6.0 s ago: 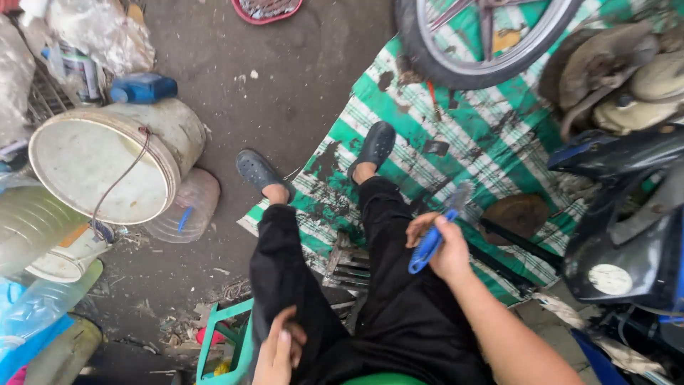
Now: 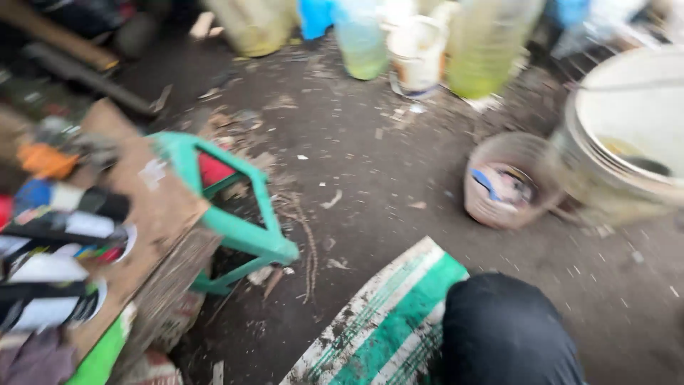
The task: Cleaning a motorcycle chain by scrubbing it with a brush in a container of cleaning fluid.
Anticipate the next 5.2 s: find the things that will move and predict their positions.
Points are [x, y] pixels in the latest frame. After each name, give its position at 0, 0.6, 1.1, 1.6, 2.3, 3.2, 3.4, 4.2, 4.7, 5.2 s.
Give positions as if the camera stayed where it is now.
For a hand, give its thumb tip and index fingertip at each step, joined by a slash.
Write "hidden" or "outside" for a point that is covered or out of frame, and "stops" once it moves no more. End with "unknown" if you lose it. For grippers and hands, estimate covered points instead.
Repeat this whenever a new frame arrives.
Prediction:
blue scrub brush: hidden [660, 234] outside outside outside outside outside outside outside outside
translucent plastic oil bottle: hidden hidden [681, 148] [682, 203] outside outside outside outside outside outside

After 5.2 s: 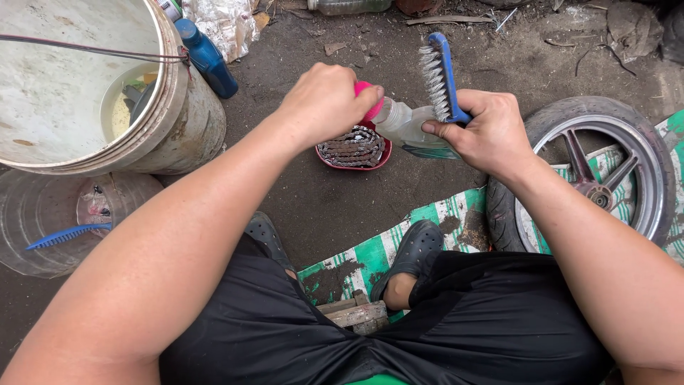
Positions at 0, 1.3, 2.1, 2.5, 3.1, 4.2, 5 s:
blue scrub brush: [447, 90] [406, 127] [433, 123] [419, 129] [433, 95] [408, 69] [412, 64]
translucent plastic oil bottle: [421, 129] [420, 151] [445, 150] [434, 149] [434, 135] [386, 130] [383, 113]
pink bottle cap: [369, 99] [323, 62] [318, 73] [328, 75] [326, 83] [345, 106] [346, 93]
left hand: [374, 87]/[350, 110] [328, 69]/[304, 55] [325, 83]/[305, 58] [327, 86]/[311, 63] [325, 99]/[320, 65] [343, 123]/[354, 94] [348, 107]/[360, 87]
right hand: [432, 127]/[442, 123] [417, 144]/[424, 139] [446, 139]/[448, 135] [436, 142]/[437, 138] [434, 125]/[439, 115] [384, 121]/[396, 114] [388, 114]/[399, 107]

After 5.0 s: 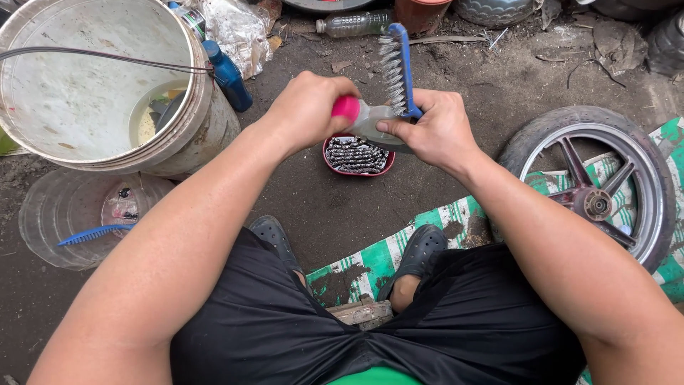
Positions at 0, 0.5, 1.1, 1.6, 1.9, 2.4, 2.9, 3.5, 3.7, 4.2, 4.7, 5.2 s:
blue scrub brush: [403, 83] [405, 81] [414, 77] [433, 103] [428, 125] [387, 157] [360, 165] [377, 174] [348, 163] [372, 170] stops
translucent plastic oil bottle: [378, 126] [382, 128] [388, 122] [322, 107] [277, 75] [279, 73] [281, 81] stops
pink bottle cap: [345, 109] [350, 106] [351, 95] [309, 63] [273, 37] [273, 50] [280, 58] stops
red oval container with motorcycle chain: [358, 155] [358, 155] [358, 155] [358, 155] [358, 155] [358, 155] [353, 162] [356, 172] stops
left hand: [347, 121]/[358, 104] [350, 112]/[351, 101] [357, 126]/[356, 68] [302, 71]/[310, 49] [262, 47]/[280, 28] [262, 70]/[275, 53] [317, 156]/[317, 145] [320, 161]/[324, 154] [322, 155]/[326, 152] [319, 157]/[322, 154] [320, 156]/[324, 152] [324, 149]/[326, 142]
right hand: [382, 127]/[392, 121] [391, 123]/[396, 115] [390, 120]/[401, 115] [423, 121]/[429, 119] [439, 141]/[432, 123] [404, 174]/[401, 158] [382, 180]/[375, 169] [402, 180]/[391, 172] [372, 178]/[366, 168] [393, 187]/[391, 173] [385, 182]/[383, 171] [385, 187]/[385, 180]

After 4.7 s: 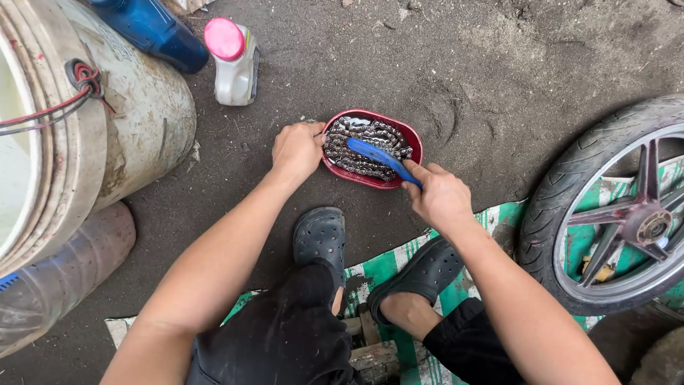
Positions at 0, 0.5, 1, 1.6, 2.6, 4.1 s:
blue scrub brush: [385, 159] [387, 161] [385, 165] [385, 157] [373, 146] [357, 145]
left hand: [319, 138]/[325, 128] [325, 132]/[328, 116] [334, 182]/[328, 115] [332, 180]/[332, 112] [335, 180]/[335, 110] [333, 175]/[330, 106]
right hand: [409, 186]/[407, 165] [409, 191]/[409, 175] [409, 186]/[415, 179] [403, 181]/[410, 174] [390, 175]/[397, 171] [375, 173]/[386, 172]

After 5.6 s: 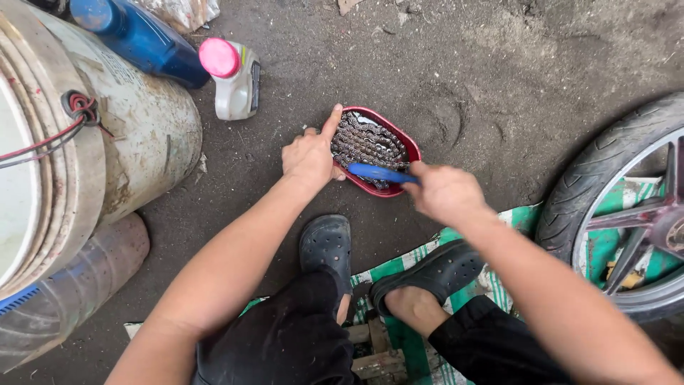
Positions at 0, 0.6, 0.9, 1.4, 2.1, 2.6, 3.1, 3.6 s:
blue scrub brush: [383, 174] [376, 175] [384, 169] [365, 154] [369, 140] [371, 147] [383, 151] [390, 172]
red oval container with motorcycle chain: [373, 151] [372, 153] [371, 151] [372, 149] [373, 152] [375, 153] [376, 150] [387, 160]
left hand: [342, 177]/[338, 106] [339, 178]/[336, 105] [340, 179]/[336, 106] [341, 177]/[337, 105] [341, 178]/[338, 106] [342, 179]/[338, 106] [351, 190]/[320, 131] [349, 175]/[337, 154]
right hand: [410, 188]/[417, 183] [403, 189]/[408, 186] [416, 168]/[419, 163] [394, 180]/[402, 176] [389, 166]/[399, 165] [386, 173]/[396, 173] [399, 180]/[408, 178] [387, 198]/[395, 188]

